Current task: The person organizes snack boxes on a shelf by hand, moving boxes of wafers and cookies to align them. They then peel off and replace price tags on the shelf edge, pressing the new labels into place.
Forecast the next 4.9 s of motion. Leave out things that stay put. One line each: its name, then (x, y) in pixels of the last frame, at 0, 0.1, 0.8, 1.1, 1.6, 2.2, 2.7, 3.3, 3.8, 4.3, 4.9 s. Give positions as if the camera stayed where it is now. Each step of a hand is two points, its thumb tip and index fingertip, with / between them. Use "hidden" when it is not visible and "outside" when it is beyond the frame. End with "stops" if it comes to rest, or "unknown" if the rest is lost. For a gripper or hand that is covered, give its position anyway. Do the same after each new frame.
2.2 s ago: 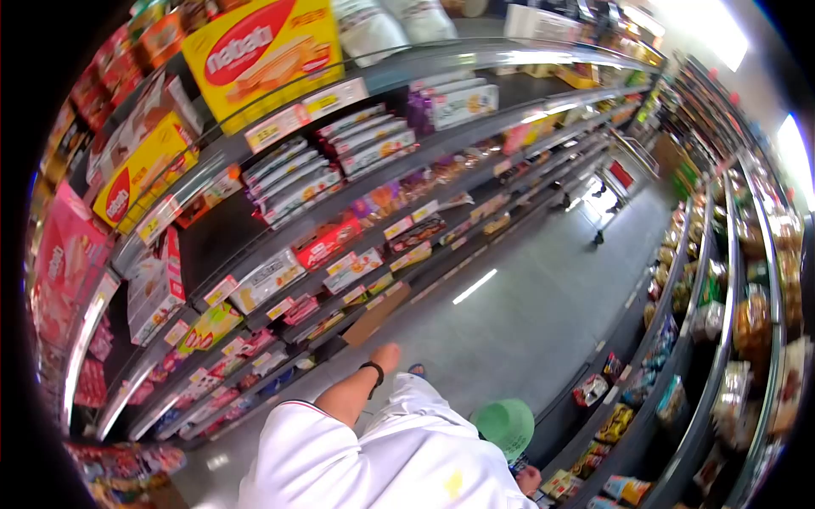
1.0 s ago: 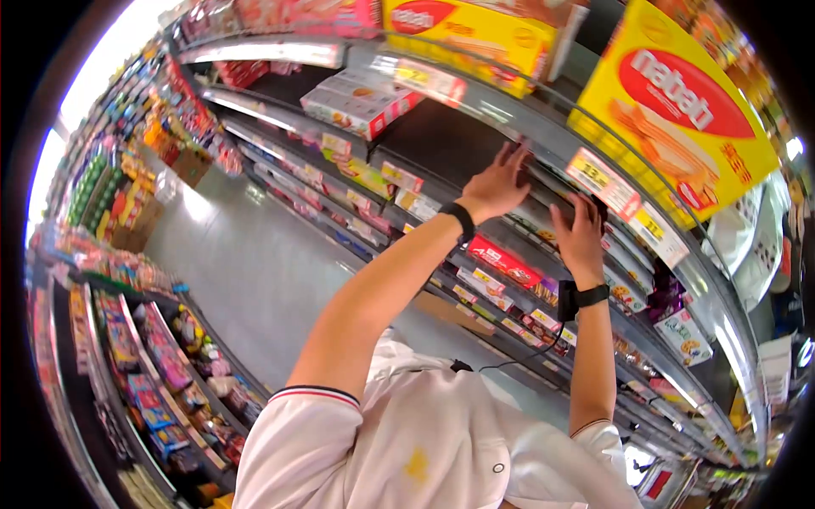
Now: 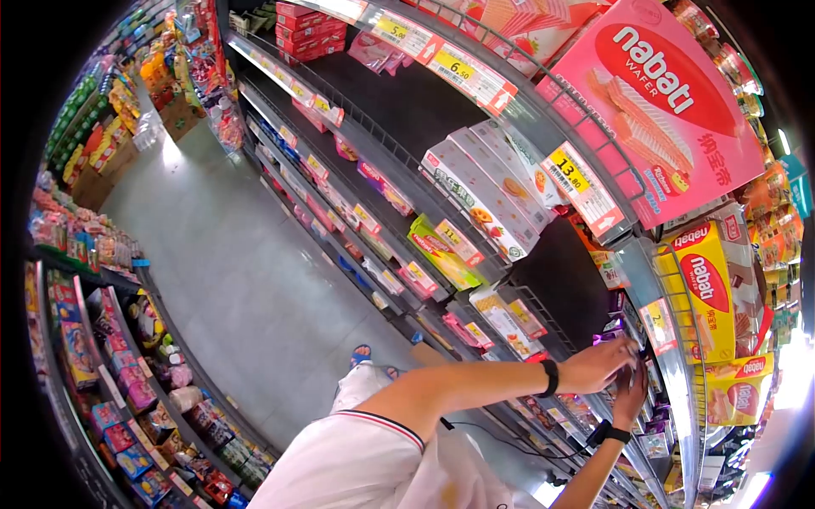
white cookie packet with red ends: (528, 163) (528, 163) (528, 163) (524, 153) (522, 156) (519, 175) (576, 257) (592, 337) (600, 334) (588, 311) (582, 303)
white cookie packet with red ends: hidden hidden hidden (569, 169) (566, 160) (553, 192) (597, 262) (610, 300) (621, 317) (603, 293) hidden
left hand: (612, 376)/(628, 362) (596, 379)/(609, 376) (436, 159)/(438, 126) (455, 153)/(452, 123) (464, 154)/(459, 132) (517, 141)/(529, 134) (548, 263)/(554, 202) (586, 284)/(571, 250) (602, 276)/(591, 257) (522, 256)/(534, 209) (452, 146)/(427, 142)
right hand: (626, 372)/(638, 360) (626, 373)/(638, 362) (591, 248)/(590, 242) (586, 213)/(589, 210) (572, 208)/(590, 192) (592, 231)/(582, 231) (623, 319)/(613, 307) (619, 357)/(618, 351) (605, 367)/(616, 357) (582, 346)/(615, 342) (521, 232)/(541, 240)

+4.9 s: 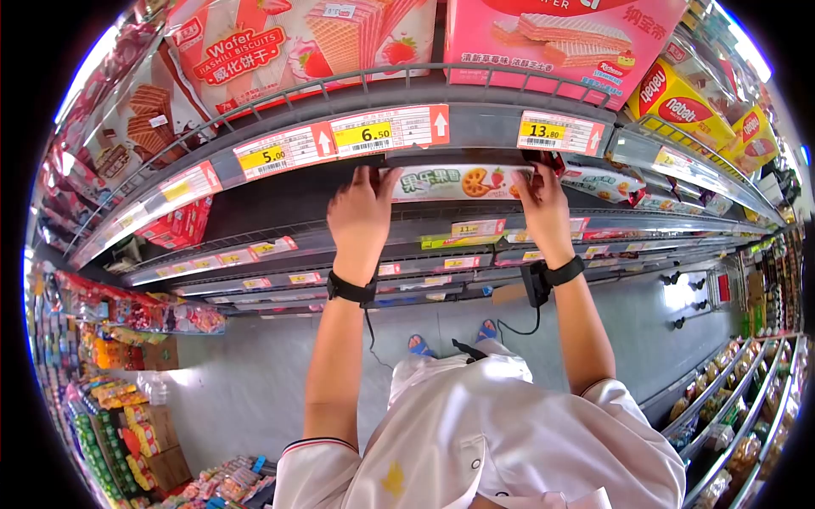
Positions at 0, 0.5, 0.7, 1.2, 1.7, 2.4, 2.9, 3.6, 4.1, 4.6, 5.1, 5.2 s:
pink-white strawberry cookie box: (458, 183) (449, 179) (451, 183) (454, 189) (459, 188) (448, 194) (335, 188) (352, 175) (285, 186) (240, 207) (227, 213) (226, 214)
pink-white peach cookie box: hidden hidden hidden (455, 171) (458, 165) (448, 173) (336, 169) hidden hidden (228, 193) (214, 198) (213, 200)
pink-white strawberry cookie box: hidden hidden hidden hidden hidden hidden hidden hidden hidden (378, 175) (350, 182) (345, 183)
left hand: (400, 174)/(374, 189) (396, 168)/(379, 169) (398, 177)/(375, 180) (412, 170)/(388, 163) (400, 174)/(382, 157) (395, 190)/(365, 164) (283, 189)/(275, 175) (347, 177)/(315, 145) (371, 158)/(365, 140) (307, 185)/(289, 162) (292, 195)/(268, 162) (291, 194)/(267, 161)
right hand: (513, 180)/(529, 168) (502, 176)/(521, 160) (503, 181)/(521, 166) (502, 170)/(519, 146) (519, 177)/(537, 151) (495, 190)/(529, 153) (389, 195)/(403, 149) (493, 157)/(499, 142) (488, 155)/(492, 142) (440, 181)/(432, 154) (413, 186)/(405, 158) (412, 186)/(408, 154)

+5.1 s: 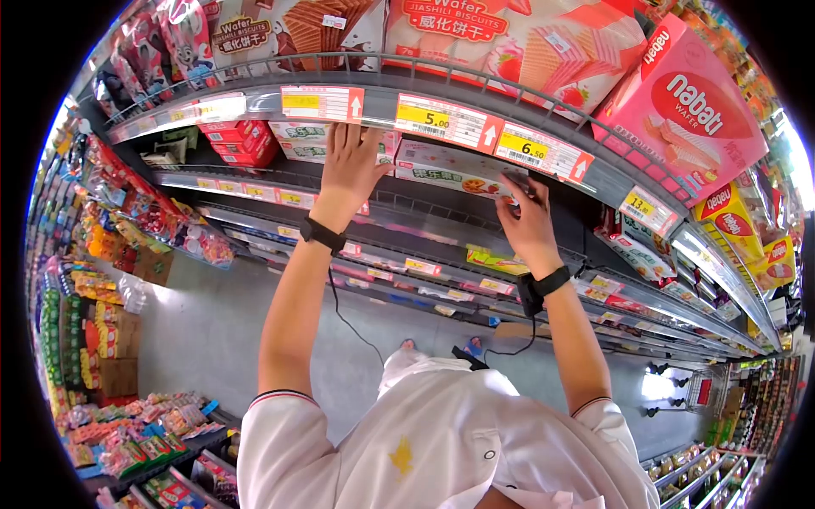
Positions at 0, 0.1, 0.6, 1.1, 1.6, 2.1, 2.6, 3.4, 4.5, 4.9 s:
pink-white strawberry cookie box: (316, 151) (315, 152) (334, 156) stops
pink-white peach cookie box: (309, 131) (308, 133) (333, 134) stops
pink-white strawberry cookie box: (456, 176) (453, 175) (455, 184) (461, 184) (463, 191) (468, 192) stops
pink-white strawberry cookie box: hidden hidden (526, 153) (534, 166) (503, 164) (485, 168) (501, 204) (472, 170) stops
pink-white peach cookie box: hidden hidden hidden hidden hidden hidden hidden hidden (536, 138) (552, 125)
left hand: (387, 163)/(382, 123) (387, 162)/(382, 121) (426, 182)/(419, 141) (428, 185)/(428, 159) (429, 183)/(399, 145) (429, 183)/(398, 151) (481, 281)/(467, 250) (413, 166)/(394, 135) (409, 180)/(390, 155) (407, 181)/(389, 157)
right hand: (500, 203)/(503, 176) (501, 202)/(508, 174) (555, 175)/(564, 158) (557, 191)/(566, 164) (533, 197)/(551, 169) (518, 191)/(537, 162) (527, 221)/(510, 224) (523, 208)/(554, 176) (585, 184)/(582, 164) (575, 158)/(579, 132)

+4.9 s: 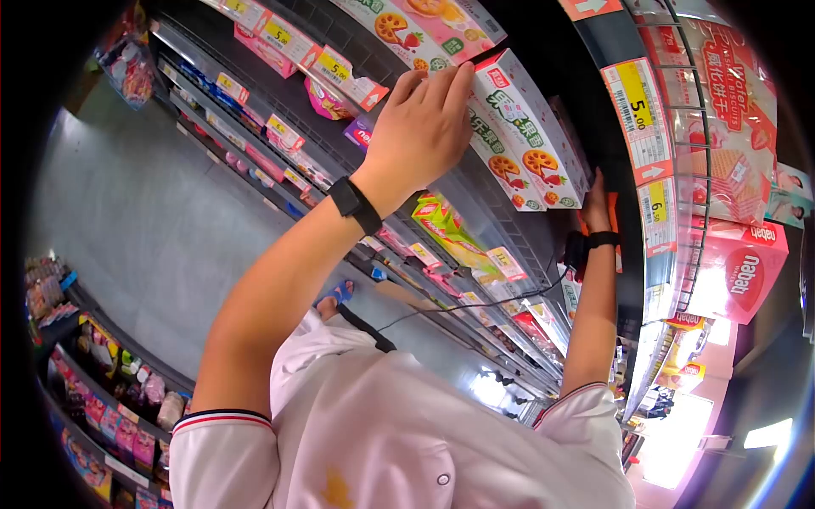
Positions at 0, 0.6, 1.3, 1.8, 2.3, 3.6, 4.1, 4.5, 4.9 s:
pink-white strawberry cookie box: (388, 25) (388, 25) (388, 25) (388, 25) (388, 25) (388, 25) (387, 23) (457, 120) (526, 207)
pink-white peach cookie box: (427, 10) (427, 10) (427, 10) (427, 10) (427, 10) hidden outside (484, 86) (549, 188)
pink-white strawberry cookie box: (499, 162) (499, 162) (499, 162) (501, 159) (531, 186) hidden (586, 207) (586, 207) hidden
pink-white strawberry cookie box: (528, 137) (528, 137) (528, 137) (534, 147) (553, 183) hidden hidden (598, 194) hidden
pink-white peach cookie box: (573, 146) (555, 133) (518, 109) (529, 119) hidden hidden hidden hidden hidden
left hand: (461, 107)/(471, 67) (469, 111)/(480, 67) (491, 115)/(493, 55) (477, 105)/(478, 60) (507, 140)/(511, 104) (535, 139)/(529, 121) outside (407, 42)/(387, 19) (506, 155)/(504, 125)
right hand: (571, 186)/(588, 169) (602, 214)/(608, 212) (573, 193)/(581, 184) (567, 207)/(581, 192) (568, 228)/(582, 215) (578, 244)/(595, 240) (445, 67)/(473, 49) (504, 170)/(514, 151) (544, 240)/(564, 233)

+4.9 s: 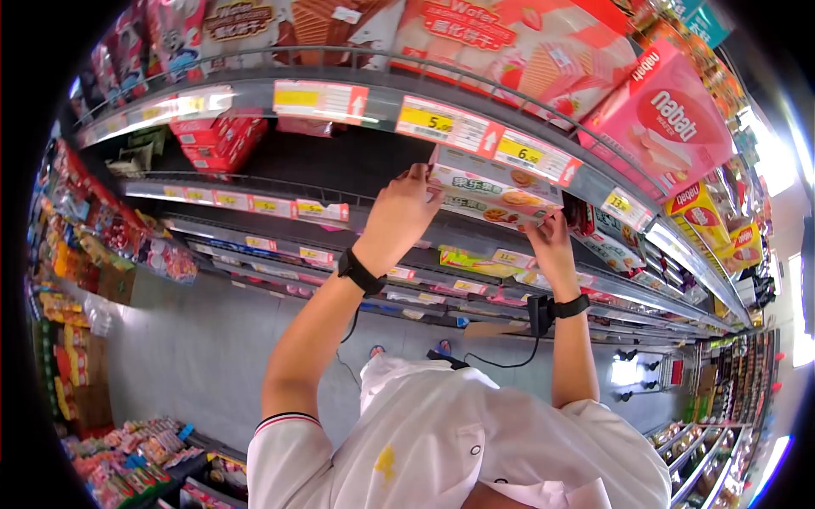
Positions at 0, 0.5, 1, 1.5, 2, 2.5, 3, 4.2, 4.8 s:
pink-white strawberry cookie box: (488, 211) (515, 207) (523, 207) stops
pink-white peach cookie box: (494, 187) (521, 189) (521, 195) (521, 195) hidden hidden hidden hidden hidden
white cookie packet with red ends: hidden hidden hidden (628, 240) (623, 242) (610, 232) (604, 229) (571, 242) (545, 238)
left hand: (438, 193)/(425, 174) (475, 195)/(467, 171) (489, 216)/(489, 184) (583, 268)/(580, 240) (592, 235)/(578, 218) (593, 226)/(559, 209) (592, 235)/(578, 217) (590, 250)/(583, 223) (592, 239)/(582, 214)
right hand: (524, 223)/(542, 206) (545, 218)/(568, 198) (547, 241)/(580, 218) (619, 290)/(641, 277) (640, 287)/(652, 269) (646, 285)/(649, 270) (648, 279)/(652, 265) (638, 266)/(651, 251) (653, 292)/(664, 285)

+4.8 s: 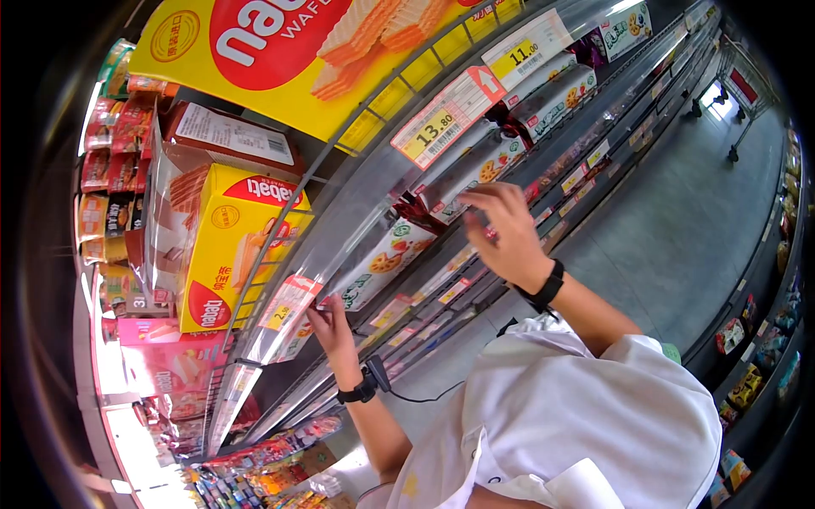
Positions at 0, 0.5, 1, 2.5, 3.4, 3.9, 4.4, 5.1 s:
white cookie packet with purple ends: (624, 31) (624, 31) (624, 31) (624, 31) (625, 35) (631, 33) (644, 17) hidden
left hand: (336, 298)/(314, 289) (340, 289)/(311, 288) (432, 275)/(410, 258) (576, 122)/(554, 103) (591, 32)/(582, 37) (600, 28)/(585, 29) (630, 31)/(616, 18) unknown
right hand: (471, 219)/(463, 196) (538, 197)/(533, 175) (551, 213)/(553, 185) (644, 96)/(632, 65) (634, 9)/(623, 3) (639, 14)/(627, 6) (670, 28)/(663, 9) unknown

